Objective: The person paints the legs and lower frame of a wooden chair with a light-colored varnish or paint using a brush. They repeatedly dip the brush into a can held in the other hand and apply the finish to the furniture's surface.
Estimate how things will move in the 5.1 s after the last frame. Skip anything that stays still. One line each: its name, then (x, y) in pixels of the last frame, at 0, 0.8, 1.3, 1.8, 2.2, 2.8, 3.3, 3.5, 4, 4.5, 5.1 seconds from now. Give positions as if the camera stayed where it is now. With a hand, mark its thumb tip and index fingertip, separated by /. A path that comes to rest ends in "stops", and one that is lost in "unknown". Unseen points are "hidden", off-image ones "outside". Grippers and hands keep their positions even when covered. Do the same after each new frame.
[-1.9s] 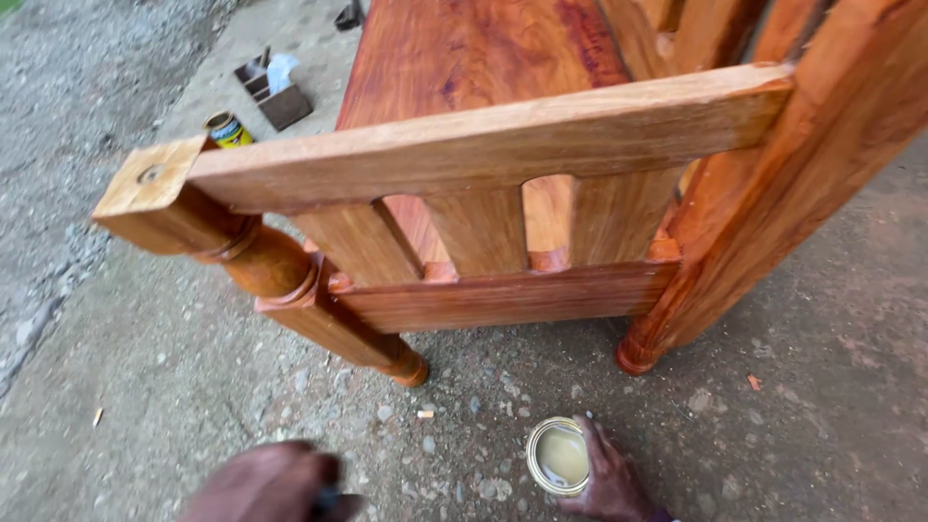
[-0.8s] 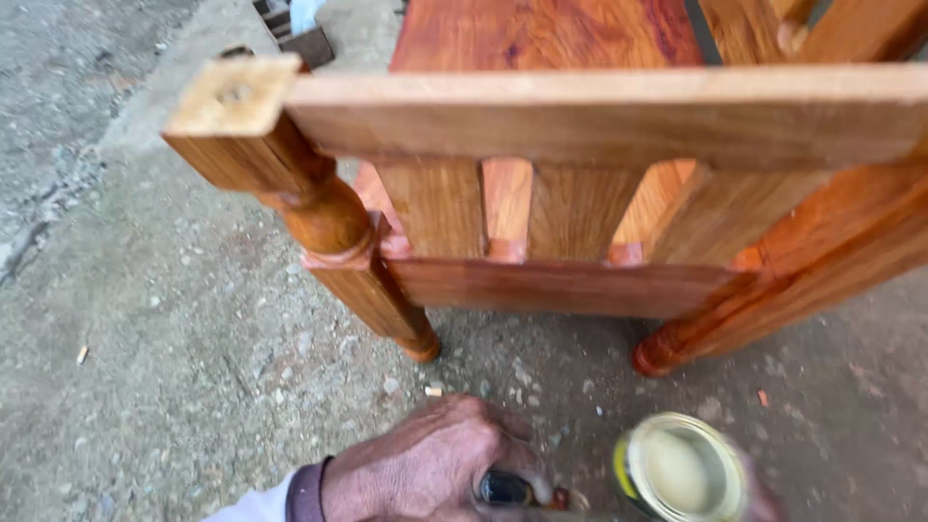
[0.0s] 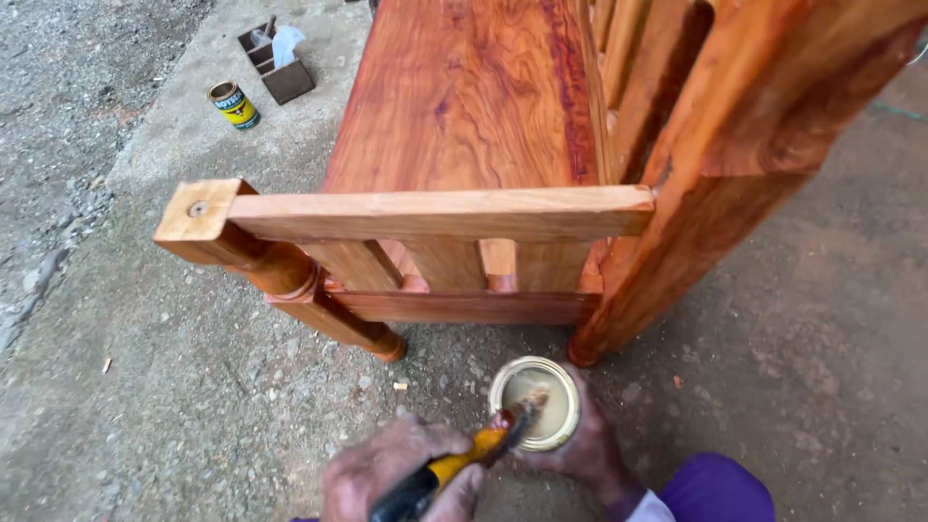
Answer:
open tin of varnish: (534, 405) (482, 418) (464, 419) (461, 418) (461, 418) (464, 412) (463, 410) (462, 410) (466, 402) (472, 395) (456, 413)
paintbrush with yellow and black handle: (467, 457) (436, 421) (412, 409) (423, 403) (425, 398) (425, 394) (423, 396) (423, 396) (421, 395) (408, 394) (397, 432)
left hand: (472, 466)/(461, 439) (442, 442)/(439, 414) (421, 421)/(417, 404) (433, 414)/(425, 400) (434, 408)/(424, 400) (434, 402)/(427, 394) (433, 403)/(426, 395) (430, 404)/(425, 396) (407, 388)/(413, 387) (376, 396)/(385, 387) (400, 464)/(393, 442)
right hand: (518, 449)/(565, 365) (458, 461)/(512, 376) (444, 454)/(489, 379) (444, 454)/(486, 380) (445, 449)/(486, 378) (447, 450)/(490, 377) (449, 446)/(489, 376) (449, 447)/(488, 376) (447, 442)/(498, 371) (445, 439)/(502, 365) (437, 455)/(487, 374)

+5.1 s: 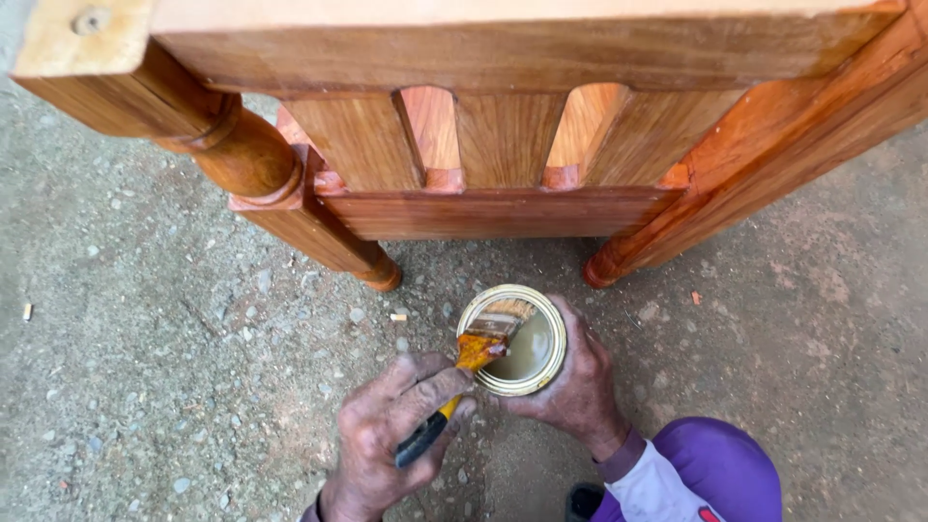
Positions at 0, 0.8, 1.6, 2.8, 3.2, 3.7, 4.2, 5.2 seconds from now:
open tin of varnish: (512, 341) (548, 322) (540, 320) (538, 324) (542, 318) (535, 320) (535, 315) (558, 311)
paintbrush with yellow and black handle: (467, 365) (589, 264) (333, 233) (222, 247) (543, 242) (73, 148) (424, 151) (654, 192)
left hand: (472, 403)/(468, 377) (568, 322)/(540, 294) (352, 259)/(327, 250) (246, 266)/(205, 264) (538, 277)/(521, 258) (48, 102)/(30, 123) (426, 126)/(405, 134) (638, 213)/(631, 196)
right hand: (491, 390)/(549, 293) (506, 362)/(568, 279) (518, 369)/(572, 277) (521, 370)/(566, 286) (517, 366)/(567, 281) (519, 368)/(565, 279) (517, 360)/(570, 278) (535, 355)/(586, 267)

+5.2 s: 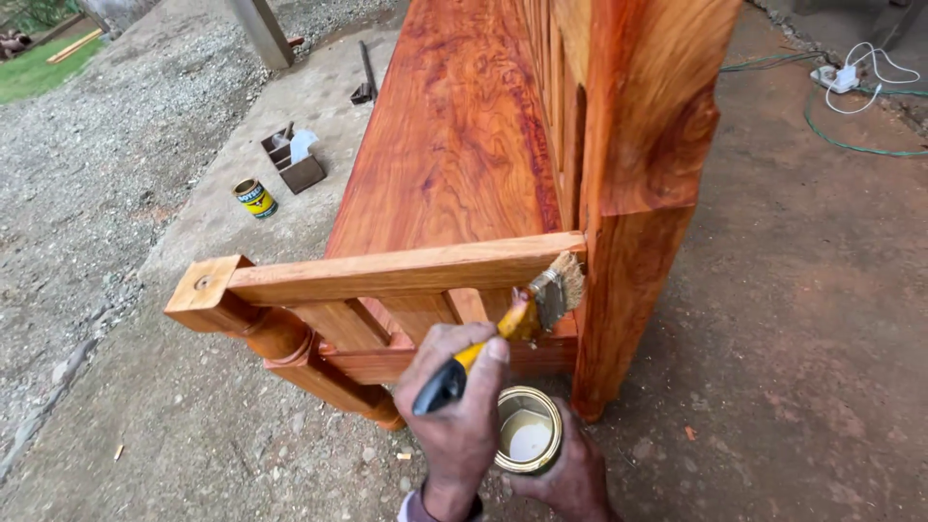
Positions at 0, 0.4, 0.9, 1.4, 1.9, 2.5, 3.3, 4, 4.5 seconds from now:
open tin of varnish: (525, 431) (531, 426) (540, 425) (559, 425) (559, 435) (554, 439) (506, 450) (484, 462) (480, 458)
paintbrush with yellow and black handle: (505, 331) (517, 346) (449, 375) (466, 373) (478, 368) (485, 382) (411, 365) (392, 359) (406, 353)
left hand: (494, 345)/(488, 334) (502, 363)/(491, 347) (432, 393)/(428, 380) (473, 402)/(460, 384) (497, 417)/(490, 382) (500, 440)/(495, 403) (428, 401)/(412, 386) (395, 372)/(389, 358) (417, 352)/(412, 331)
right hand: (504, 474)/(549, 389) (505, 471)/(555, 387) (519, 469)/(568, 390) (537, 468)/(590, 397) (534, 475)/(585, 402) (526, 477)/(576, 404) (488, 494)/(529, 415) (452, 498)/(491, 421) (459, 501)/(498, 419)

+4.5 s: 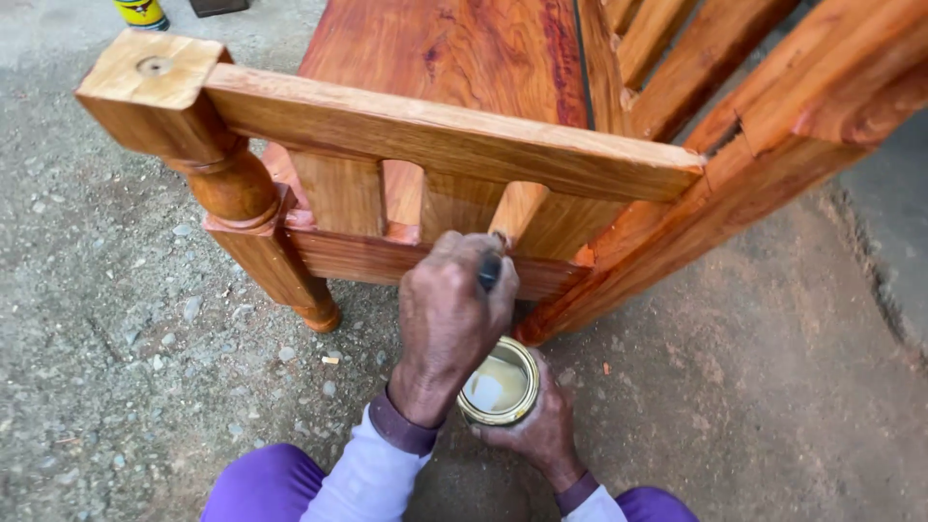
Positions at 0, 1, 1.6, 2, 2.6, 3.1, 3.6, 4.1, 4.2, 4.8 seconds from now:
open tin of varnish: (499, 383) (526, 376) (517, 376) (520, 377) (574, 372) (665, 379) (681, 376) (668, 371) (669, 371) (658, 367)
paintbrush with yellow and black handle: (493, 261) (475, 273) (458, 274) (465, 281) (530, 297) (587, 309) (587, 314) (630, 297) (643, 289) (658, 297)
left hand: (509, 261)/(503, 236) (480, 273)/(473, 260) (440, 292)/(432, 273) (439, 295)/(434, 280) (537, 322)/(533, 307) (583, 355)/(607, 328) (590, 336)/(592, 316) (636, 303)/(629, 284) (657, 296)/(647, 281) (676, 323)/(662, 298)
right hand: (473, 424)/(520, 345) (503, 419)/(558, 342) (497, 419)/(551, 343) (499, 419)/(552, 343) (546, 415)/(612, 348) (628, 412)/(702, 357) (642, 410)/(721, 354) (633, 409)/(710, 350) (633, 407)/(711, 349) (625, 402)/(698, 344)

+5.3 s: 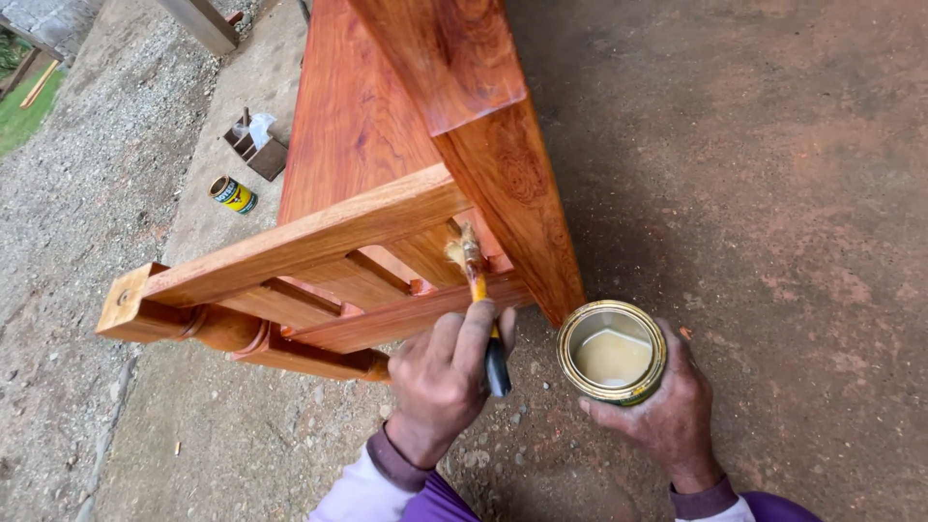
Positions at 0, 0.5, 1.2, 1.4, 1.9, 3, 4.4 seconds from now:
open tin of varnish: (612, 352) (598, 356) (582, 362) (587, 365) (579, 363) (538, 385) (563, 383)
paintbrush with yellow and black handle: (480, 302) (475, 295) (467, 314) (483, 293) (486, 283) (444, 282) (479, 338)
left hand: (507, 316)/(481, 302) (496, 304)/(472, 296) (486, 338)/(466, 325) (498, 312)/(476, 292) (492, 293)/(481, 275) (430, 304)/(439, 276) (480, 363)/(464, 341)
right hand: (583, 400)/(652, 318) (572, 404)/(632, 320) (561, 402)/(611, 326) (558, 408)/(613, 327) (556, 408)/(609, 324) (518, 424)/(556, 348) (535, 423)/(576, 353)

